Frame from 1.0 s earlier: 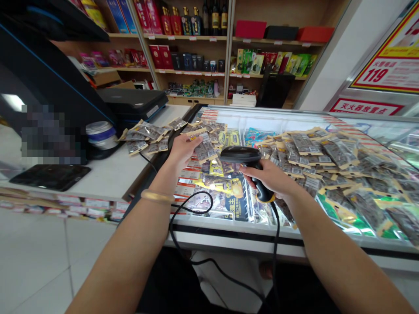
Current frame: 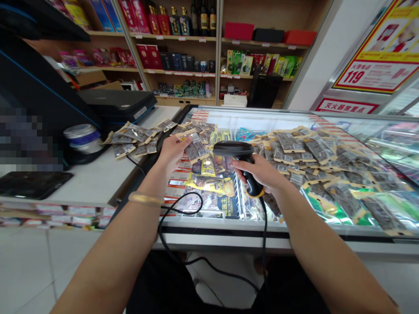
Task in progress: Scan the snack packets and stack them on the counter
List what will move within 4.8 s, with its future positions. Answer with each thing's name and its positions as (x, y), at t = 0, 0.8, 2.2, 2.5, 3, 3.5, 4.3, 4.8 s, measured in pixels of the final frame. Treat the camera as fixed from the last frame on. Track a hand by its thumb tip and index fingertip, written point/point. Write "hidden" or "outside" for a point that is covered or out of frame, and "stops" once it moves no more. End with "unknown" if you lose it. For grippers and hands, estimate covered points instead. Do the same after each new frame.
black barcode scanner: (244, 163) (345, 154) (244, 164) (243, 164) (241, 167) (241, 168) (364, 151) (364, 159)
brown snack packet: (194, 147) (296, 138) hidden hidden hidden hidden hidden hidden
brown snack packet: hidden hidden (181, 146) (187, 145) (191, 148) (191, 147) (282, 126) (295, 135)
left hand: (197, 136)/(193, 136) (294, 139)/(292, 132) (189, 148)/(181, 145) (190, 138)/(188, 136) (195, 140)/(193, 137) (195, 140)/(192, 138) (287, 121)/(282, 116) (292, 135)/(288, 123)
right hand: (229, 165)/(241, 172) (330, 144)/(330, 150) (228, 168)/(238, 174) (226, 169)/(240, 176) (225, 172)/(237, 179) (226, 173)/(236, 180) (344, 145)/(341, 150) (348, 150)/(346, 156)

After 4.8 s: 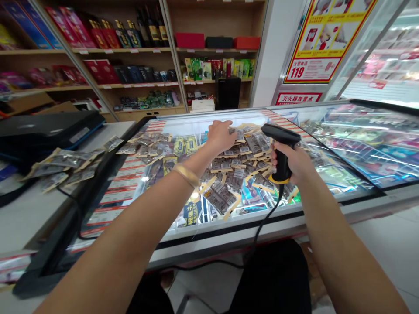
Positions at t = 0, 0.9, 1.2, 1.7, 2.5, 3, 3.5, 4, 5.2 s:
black barcode scanner: (282, 148) (172, 168) (180, 167) (179, 169) (173, 172) (175, 171) (176, 170) (245, 152) (192, 155)
brown snack packet: hidden hidden hidden (148, 160) (142, 155) (143, 155) (143, 154) (200, 135) hidden
left hand: (234, 135)/(231, 125) (142, 160)/(142, 151) (156, 162)/(158, 153) (151, 166)/(145, 156) (138, 161)/(139, 151) (139, 160)/(140, 152) (139, 159)/(140, 150) (198, 139)/(198, 131) (154, 157)/(147, 152)
right hand: (268, 143)/(272, 148) (154, 170)/(167, 172) (164, 170)/(176, 172) (162, 172)/(174, 173) (155, 178)/(173, 180) (162, 177)/(174, 182) (161, 174)/(173, 177) (229, 151)/(238, 153) (174, 155)/(188, 158)

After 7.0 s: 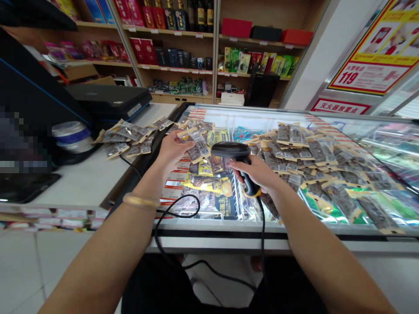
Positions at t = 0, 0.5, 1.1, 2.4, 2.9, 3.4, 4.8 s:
black barcode scanner: (240, 162) (330, 156) (367, 162) (205, 136) (198, 142) (211, 144) (229, 163)
brown snack packet: (196, 144) (263, 136) (311, 138) hidden hidden hidden hidden
bunch of brown snack packets: (124, 138) (124, 138) (124, 138) (129, 138) (141, 138) (165, 135) (166, 138)
left hand: (198, 144)/(189, 134) (264, 132)/(252, 116) (309, 136)/(313, 125) (147, 129)/(134, 117) (157, 146)/(139, 127) (174, 156)/(172, 129) (186, 137)/(179, 129)
right hand: (227, 165)/(237, 172) (315, 150)/(313, 154) (354, 151)/(349, 157) (192, 134)/(200, 142) (185, 142)/(193, 146) (201, 143)/(206, 150) (214, 166)/(226, 173)

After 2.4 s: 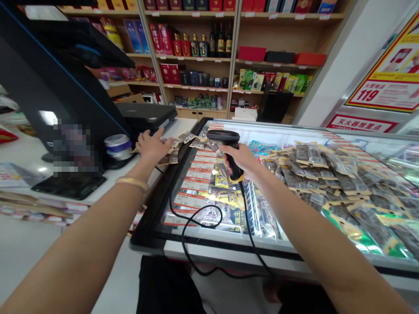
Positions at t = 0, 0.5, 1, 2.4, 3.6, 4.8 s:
black barcode scanner: (229, 150) (221, 154) (233, 157) (251, 176) (375, 180) (359, 180)
bunch of brown snack packets: (160, 148) (169, 148) (190, 147) stops
brown snack packet: hidden hidden hidden (206, 154) (300, 150) hidden
left hand: (176, 141)/(165, 130) (181, 156)/(168, 138) (196, 165)/(196, 141) (210, 149)/(203, 141) (301, 139)/(292, 129) (324, 178)/(323, 144)
right hand: (217, 148)/(225, 155) (209, 154)/(217, 158) (223, 155)/(229, 162) (237, 178)/(247, 186) (358, 171)/(352, 175) (344, 170)/(346, 177)

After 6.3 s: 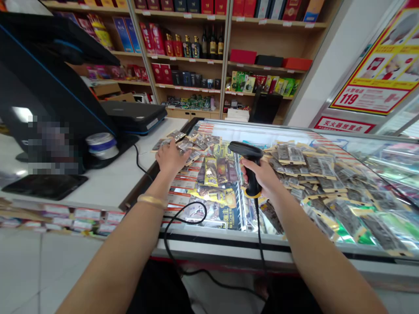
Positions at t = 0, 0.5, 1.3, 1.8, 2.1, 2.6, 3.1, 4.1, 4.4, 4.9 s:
black barcode scanner: (249, 164) (244, 174) (243, 175) (324, 164) (347, 172) (348, 173) (287, 156) (242, 176) (239, 178) (239, 179)
brown snack packet: (188, 154) (195, 154) (196, 155) (259, 143) (285, 154) (285, 157) hidden hidden hidden hidden
brown snack packet: hidden hidden hidden hidden hidden hidden (194, 148) (193, 157) (196, 159) (197, 159)
left hand: (190, 152)/(176, 139) (196, 150)/(184, 134) (201, 152)/(192, 138) (263, 138)/(255, 127) (293, 170)/(280, 141) (293, 172)/(282, 138) (201, 144)/(193, 133) (193, 144)/(183, 145) (193, 148)/(187, 148) (194, 149)/(187, 147)
right hand: (238, 160)/(244, 166) (229, 178)/(240, 185) (228, 178)/(240, 186) (310, 156)/(310, 161) (332, 163)/(334, 169) (333, 163)/(334, 171) (272, 153)/(276, 160) (226, 178)/(237, 185) (225, 182)/(238, 190) (226, 184)/(237, 189)

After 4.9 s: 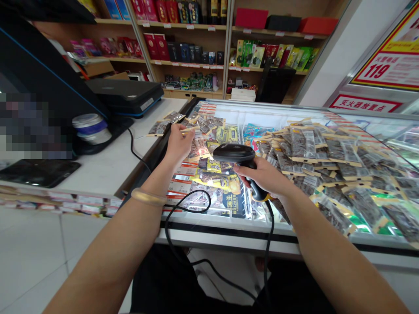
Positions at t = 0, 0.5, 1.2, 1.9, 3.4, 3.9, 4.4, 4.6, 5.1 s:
black barcode scanner: (245, 166) (269, 152) (402, 162) (383, 164) (260, 149) (256, 158) (254, 162) (255, 162) (274, 152)
brown snack packet: (197, 144) (218, 136) (313, 129) (310, 142) hidden hidden hidden hidden hidden
brown snack packet: hidden hidden (192, 150) (192, 150) (193, 142) (202, 134) (205, 135) (206, 135) (218, 128)
left hand: (193, 132)/(186, 130) (219, 123)/(211, 122) (316, 133)/(317, 108) (316, 155)/(312, 135) (193, 139)/(188, 135) (198, 136)/(193, 133) (202, 137)/(203, 131) (202, 137)/(202, 132) (210, 132)/(205, 118)
right hand: (230, 171)/(243, 177) (252, 154)/(260, 159) (381, 152)/(377, 158) (365, 155)/(362, 161) (243, 148)/(251, 153) (239, 160)/(247, 165) (236, 165)/(248, 173) (236, 164)/(249, 173) (259, 151)/(265, 158)

